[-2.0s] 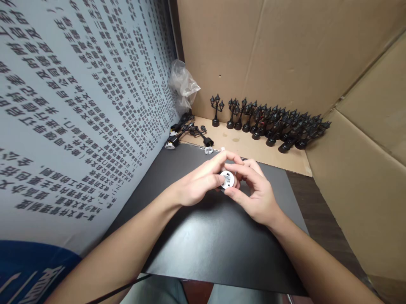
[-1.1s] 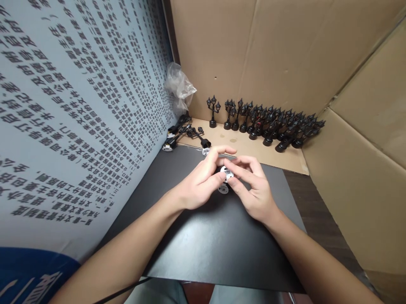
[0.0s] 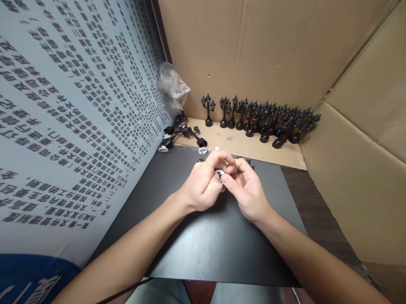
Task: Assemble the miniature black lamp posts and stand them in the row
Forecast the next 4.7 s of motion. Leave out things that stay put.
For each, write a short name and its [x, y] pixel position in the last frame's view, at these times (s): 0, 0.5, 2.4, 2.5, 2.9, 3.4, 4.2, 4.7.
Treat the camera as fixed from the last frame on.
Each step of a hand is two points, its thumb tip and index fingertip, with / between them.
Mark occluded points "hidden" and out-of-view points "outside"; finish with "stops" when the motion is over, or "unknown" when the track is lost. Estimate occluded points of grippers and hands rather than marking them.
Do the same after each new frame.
miniature black lamp post with white base insert: [221, 176] [220, 171] [216, 156] [210, 152] [225, 157] [236, 146] [227, 140] [229, 139]
left hand: [221, 179]/[233, 166] [224, 171]/[230, 163] [216, 167]/[223, 151] [212, 164]/[215, 148] [224, 165]/[229, 153] [230, 157]/[229, 142] [229, 143]/[228, 133] [227, 140]/[229, 135]
right hand: [222, 176]/[229, 174] [229, 169]/[231, 164] unknown

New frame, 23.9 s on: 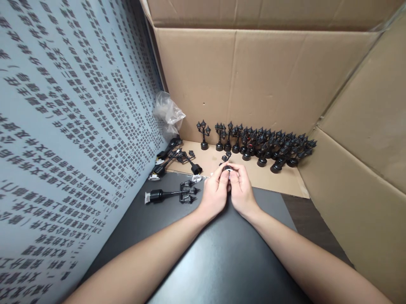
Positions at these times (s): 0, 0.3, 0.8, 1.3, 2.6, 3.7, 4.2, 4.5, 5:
miniature black lamp post with white base insert: [228, 166] [228, 166] [228, 167] [228, 168] [220, 166] [307, 169] [303, 166] stops
left hand: [228, 172]/[230, 163] [228, 171]/[230, 163] [228, 172]/[228, 161] [229, 173]/[230, 163] [222, 167]/[221, 157] [224, 171]/[230, 168] [229, 176]/[237, 175] [232, 180]/[241, 179] [232, 181]/[242, 181]
right hand: [232, 171]/[228, 167] [231, 171]/[227, 166] [233, 171]/[229, 166] [233, 172]/[229, 167] [225, 173]/[227, 170] [286, 173]/[297, 174] [284, 170]/[296, 172] stops

